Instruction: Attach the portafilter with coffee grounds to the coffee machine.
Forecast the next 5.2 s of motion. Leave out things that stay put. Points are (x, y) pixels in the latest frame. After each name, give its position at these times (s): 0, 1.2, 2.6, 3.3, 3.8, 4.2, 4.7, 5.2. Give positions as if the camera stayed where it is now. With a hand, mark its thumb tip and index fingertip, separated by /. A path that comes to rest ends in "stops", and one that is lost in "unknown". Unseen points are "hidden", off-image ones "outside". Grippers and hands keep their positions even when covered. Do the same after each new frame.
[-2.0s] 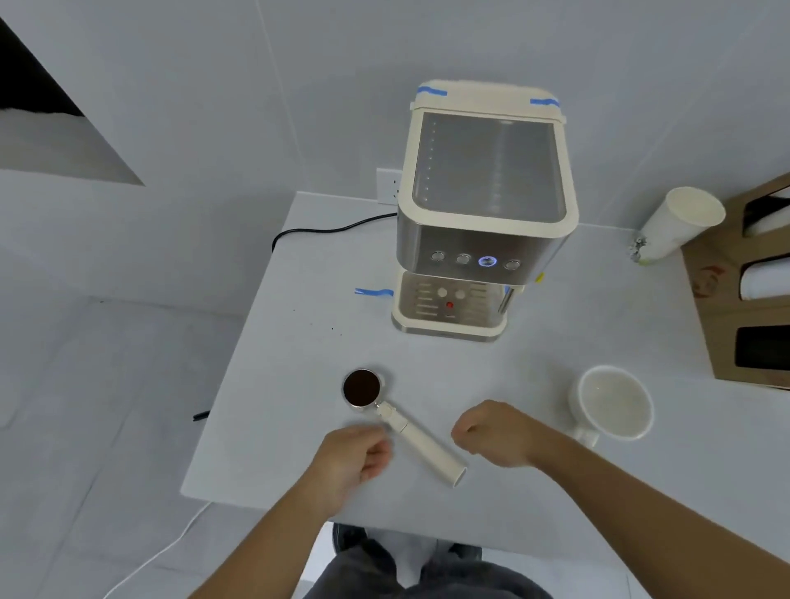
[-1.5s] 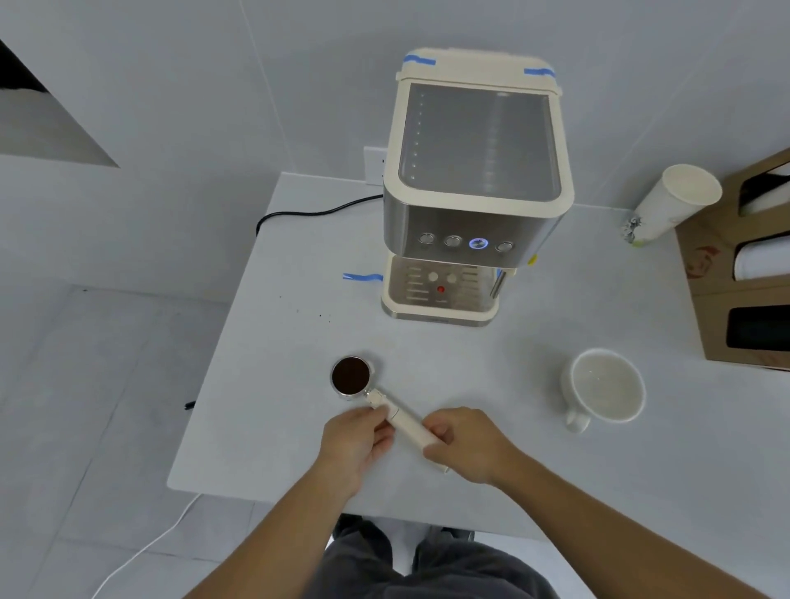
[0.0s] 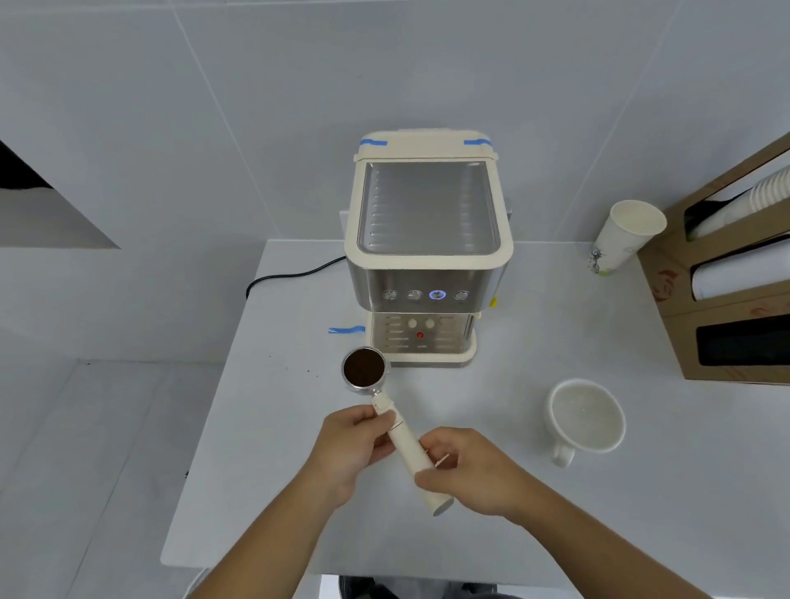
portafilter with cream handle: (395, 425) (427, 420) (424, 349) (398, 337) (374, 326) (358, 317) (352, 314) (370, 328)
left hand: (393, 415)/(400, 419) (395, 391)/(404, 390) (452, 229)/(464, 188) stops
right hand: (417, 475)/(410, 455) (428, 476)/(418, 455) (417, 393)/(409, 363) (377, 364)/(380, 336) (346, 337)/(362, 317) (331, 318)/(354, 303) (327, 315)/(355, 294) (340, 339)/(359, 312)

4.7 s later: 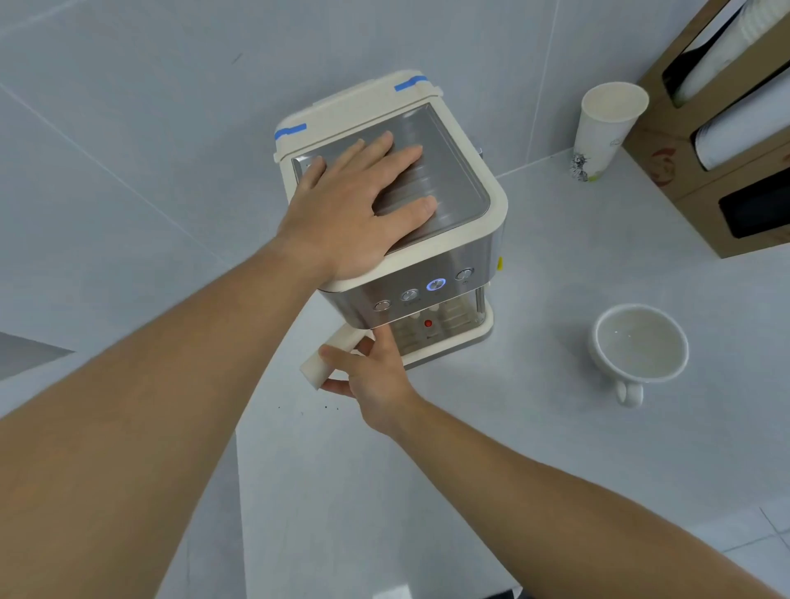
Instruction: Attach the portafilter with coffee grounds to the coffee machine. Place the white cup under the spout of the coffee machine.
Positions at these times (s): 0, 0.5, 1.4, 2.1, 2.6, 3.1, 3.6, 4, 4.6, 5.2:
portafilter with cream handle: (347, 337) (373, 344) (432, 343) stops
left hand: (428, 197)/(418, 144) (427, 196)/(418, 144) (427, 204)/(421, 148) (428, 205)/(417, 146) (424, 202)/(413, 145) (479, 268)/(478, 245) (594, 408)/(626, 403) (605, 406)/(623, 406) (621, 378)/(625, 381) (635, 387)/(634, 389)
right hand: (319, 352)/(341, 314) (344, 372)/(353, 332) (421, 384)/(406, 357) (424, 383)/(421, 366) (457, 376)/(437, 368) (552, 339)/(535, 324) (756, 311)/(711, 304) (781, 334)/(749, 331) (689, 327)/(679, 324) (683, 329)/(673, 323)

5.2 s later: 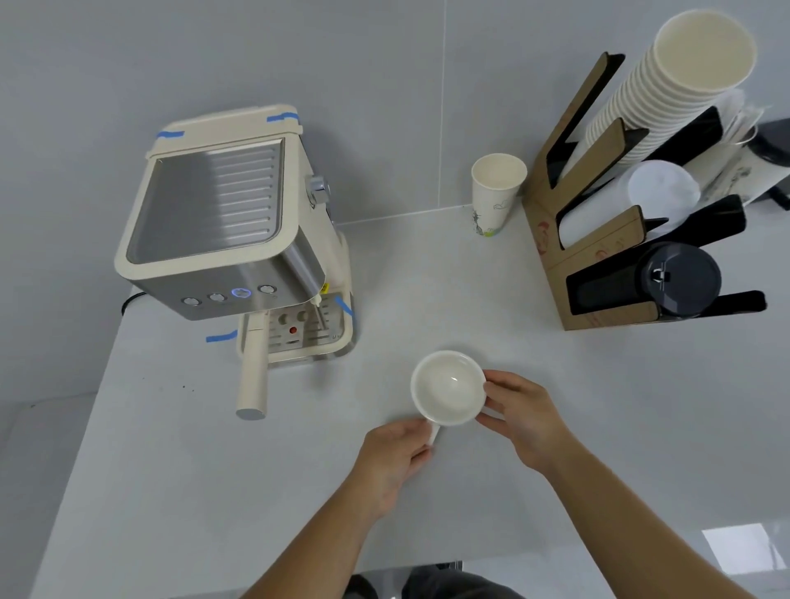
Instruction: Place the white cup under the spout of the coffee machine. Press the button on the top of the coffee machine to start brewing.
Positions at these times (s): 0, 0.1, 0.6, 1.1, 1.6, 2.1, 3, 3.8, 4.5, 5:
white ceramic cup: (448, 388) (444, 390) (380, 402) (305, 423) (262, 393) (255, 349) (262, 326) (269, 324) (263, 327) (263, 327)
left hand: (433, 425)/(437, 427) (428, 430)/(431, 431) (367, 444)/(370, 466) (283, 468)/(291, 489) (235, 428)/(239, 443) (228, 379)/(232, 388) (246, 348)/(248, 350) (245, 342)/(251, 348) (159, 366)/(179, 361) (84, 283)/(84, 252)
right hand: (478, 382)/(472, 375) (474, 385)/(468, 379) (412, 396)/(404, 389) (340, 420)/(335, 411) (307, 397)/(296, 390) (291, 370)/(279, 352) (280, 361)/(260, 350) (285, 345)/(289, 340) (280, 330)/(267, 320) (211, 253)/(204, 219)

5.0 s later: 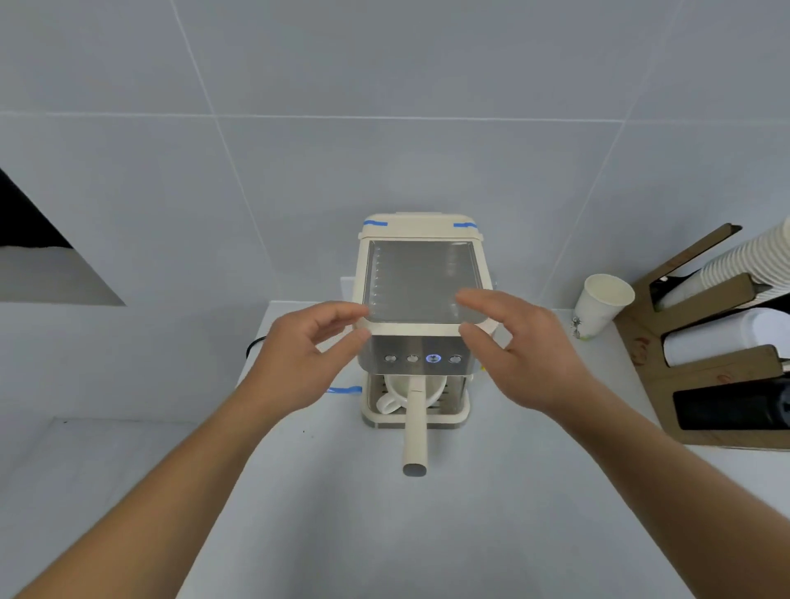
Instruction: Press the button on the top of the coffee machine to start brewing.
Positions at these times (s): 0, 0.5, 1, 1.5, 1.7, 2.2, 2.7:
left hand: (363, 332)/(373, 309) (394, 328)/(396, 291) (395, 324)/(395, 291) (393, 327)/(394, 288) (394, 328)/(394, 287) (396, 329)/(394, 282) (392, 294)/(394, 273)
right hand: (466, 327)/(456, 299) (434, 351)/(432, 309) (432, 359)/(433, 307) (428, 358)/(433, 308) (445, 323)/(445, 299) (446, 319)/(446, 298) (477, 264)/(474, 273)

